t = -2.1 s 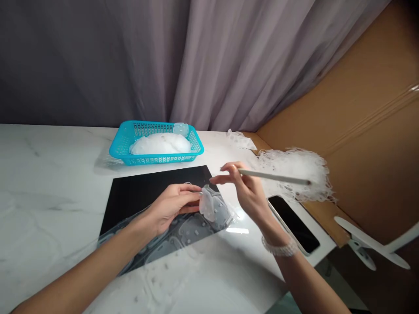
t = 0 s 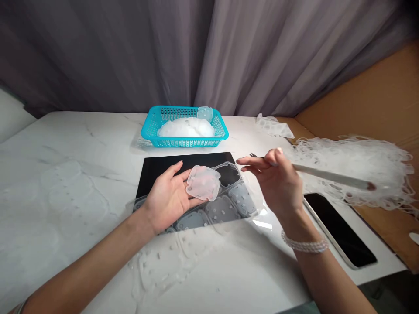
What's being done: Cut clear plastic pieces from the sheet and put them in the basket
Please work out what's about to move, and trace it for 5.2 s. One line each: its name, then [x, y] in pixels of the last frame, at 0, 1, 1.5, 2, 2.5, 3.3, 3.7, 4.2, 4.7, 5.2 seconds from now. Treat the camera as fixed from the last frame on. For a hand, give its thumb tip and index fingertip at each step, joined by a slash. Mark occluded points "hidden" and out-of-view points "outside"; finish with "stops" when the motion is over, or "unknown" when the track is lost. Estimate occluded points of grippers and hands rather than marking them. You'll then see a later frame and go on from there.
white-handled craft knife: [318, 173] [287, 209] [280, 213] [279, 246] [259, 238] [369, 210] [357, 235] [304, 220] [313, 217] [277, 193]
clear molded plastic sheet: [183, 225] [180, 213] [179, 216] [180, 216] [178, 214] [183, 212] [183, 215] [182, 220] stops
clear plastic piece: [243, 201] [243, 201] [243, 201] [243, 201] [243, 201] [282, 186] [225, 208] [216, 192] [224, 196] [209, 191]
left hand: [187, 159]/[206, 164] [227, 228]/[236, 210] [228, 227]/[239, 211] [226, 225]/[234, 208] [226, 226]/[233, 205] [234, 202]/[239, 201] [240, 204]/[239, 206] [230, 187]/[229, 191] [231, 185]/[237, 181] [178, 182]/[203, 185]
right hand: [270, 146]/[268, 165] [248, 196]/[248, 200] [240, 200]/[240, 205] [244, 213]/[241, 216] [238, 208]/[228, 199] [313, 187]/[304, 183] [280, 192]/[277, 207] [266, 192]/[287, 204] [245, 187]/[273, 194] [225, 181]/[251, 183]

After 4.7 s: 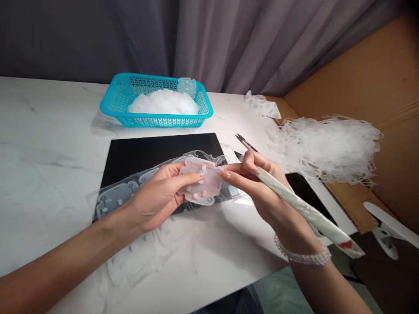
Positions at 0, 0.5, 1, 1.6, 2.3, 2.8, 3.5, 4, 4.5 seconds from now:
white-handled craft knife: [295, 201] [258, 176] [224, 208] [201, 226] [231, 213] [275, 190] [269, 172] [237, 160] [267, 139]
clear molded plastic sheet: [160, 214] [160, 214] [160, 214] [160, 214] [160, 214] [160, 214] [160, 214] [167, 198] [164, 194]
clear plastic piece: [201, 181] [186, 176] [167, 191] [172, 189] [177, 196] [172, 198] hidden hidden hidden
left hand: [208, 169]/[217, 164] [144, 168]/[179, 170] [143, 173]/[178, 170] [160, 193]/[166, 190] [167, 200]/[183, 190] [165, 196]/[177, 182] [177, 127]/[177, 102] [209, 136]/[208, 142] [187, 161]/[197, 150]
right hand: [224, 171]/[255, 178] [203, 165]/[231, 167] [186, 187]/[216, 196] [176, 198]/[193, 197] [199, 172]/[215, 180] [243, 146]/[243, 166] [247, 144]/[254, 160] [232, 152]/[237, 150] [242, 123]/[228, 127]

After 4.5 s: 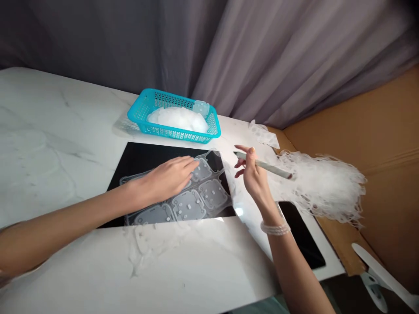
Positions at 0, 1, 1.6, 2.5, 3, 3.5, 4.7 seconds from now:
white-handled craft knife: [265, 166] [207, 176] [199, 196] [270, 163] [253, 163] [271, 175] [243, 200]
clear molded plastic sheet: [167, 201] [164, 203] [163, 197] [158, 201] stops
clear plastic piece: [200, 170] [200, 170] [200, 170] [235, 167] [220, 165] [195, 178] [184, 173]
left hand: [193, 173]/[202, 164] [175, 189]/[185, 180] [176, 190]/[182, 179] [178, 181]/[186, 178] [172, 164]/[192, 162] [162, 155]/[197, 163] [175, 168]/[189, 167]
right hand: [246, 149]/[232, 149] [187, 171]/[186, 177] [187, 177]/[181, 170] [252, 153]/[247, 151] [235, 151]/[225, 148] [249, 150]/[237, 143] [210, 167]/[205, 164]

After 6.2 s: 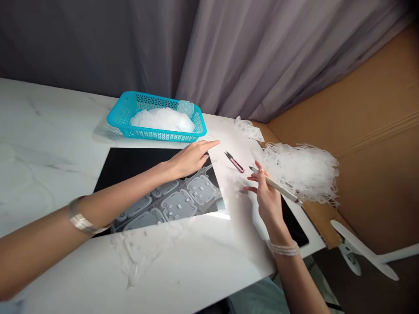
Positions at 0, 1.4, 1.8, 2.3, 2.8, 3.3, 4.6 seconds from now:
white-handled craft knife: [276, 186] [213, 229] [209, 230] [342, 197] [287, 186] [281, 195] [268, 220]
clear molded plastic sheet: [157, 205] [156, 204] [152, 203] [151, 205] [149, 205] stops
clear plastic piece: [202, 190] [202, 190] [202, 190] [285, 181] [249, 188] [226, 181] [171, 198]
left hand: [206, 157]/[220, 145] [182, 220]/[191, 202] [179, 221]/[189, 202] [178, 216]/[190, 204] unknown
right hand: [260, 168]/[254, 162] [196, 206]/[186, 196] [197, 201]/[186, 193] [304, 178]/[305, 179] [281, 175]/[279, 172] [261, 182]/[250, 179] [234, 183]/[238, 199]

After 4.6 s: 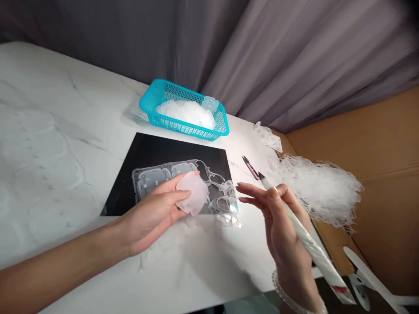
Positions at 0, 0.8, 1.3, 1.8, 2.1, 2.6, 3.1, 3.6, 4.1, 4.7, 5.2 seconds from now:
white-handled craft knife: [302, 235] [253, 244] [267, 181] [288, 196] [238, 209] [233, 217] [230, 208] [224, 233] [201, 242] [340, 208] [274, 207]
clear molded plastic sheet: [172, 194] [183, 196] [184, 195] [190, 187] [187, 181] [184, 182] [186, 183] [184, 183] [184, 183] [183, 185] [179, 175]
clear plastic piece: [207, 187] [207, 187] [207, 187] [207, 187] [207, 187] [207, 187] [207, 187] [207, 187] [207, 187] [289, 184] [233, 202]
left hand: [193, 183]/[200, 170] [215, 175]/[216, 173] [219, 147]/[218, 148] [209, 165]/[215, 163] [189, 212]/[198, 196] [188, 214]/[197, 200] [186, 214]/[197, 201] [185, 212]/[195, 201] [182, 216]/[190, 207] [180, 217]/[196, 202] [194, 191]/[195, 209]
right hand: [265, 190]/[265, 206] [235, 213]/[246, 226] [252, 168]/[261, 174] [274, 174]/[263, 165] [217, 197]/[212, 191] [210, 205]/[204, 202] [202, 194]/[200, 199] [202, 205]/[197, 207] [195, 203]/[187, 190] [305, 180]/[305, 179] [261, 191]/[246, 181]

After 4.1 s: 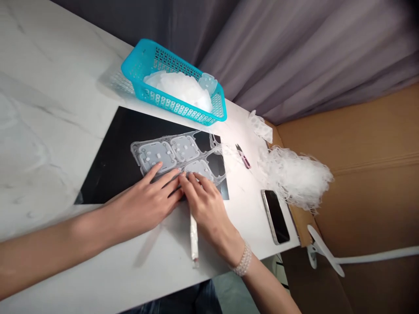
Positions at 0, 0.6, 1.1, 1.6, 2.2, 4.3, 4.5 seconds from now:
white-handled craft knife: [193, 227] [319, 196] [271, 197] [266, 199] [309, 217] [268, 224] [254, 232]
clear molded plastic sheet: [177, 168] [176, 171] [174, 160] [175, 164] stops
clear plastic piece: [198, 171] [277, 174] [227, 189] [222, 194] [194, 186] hidden hidden
left hand: [173, 202]/[182, 192] [172, 203]/[189, 188] [190, 178]/[190, 197] [196, 181]/[208, 178] [183, 159]/[207, 170] [180, 55]/[193, 25] [181, 101]/[194, 76]
right hand: [188, 190]/[180, 176] [293, 171]/[294, 170] [259, 181]/[245, 170] [257, 182]/[248, 176] [317, 186]/[267, 191] [239, 183]/[236, 202] [220, 191]/[235, 208]

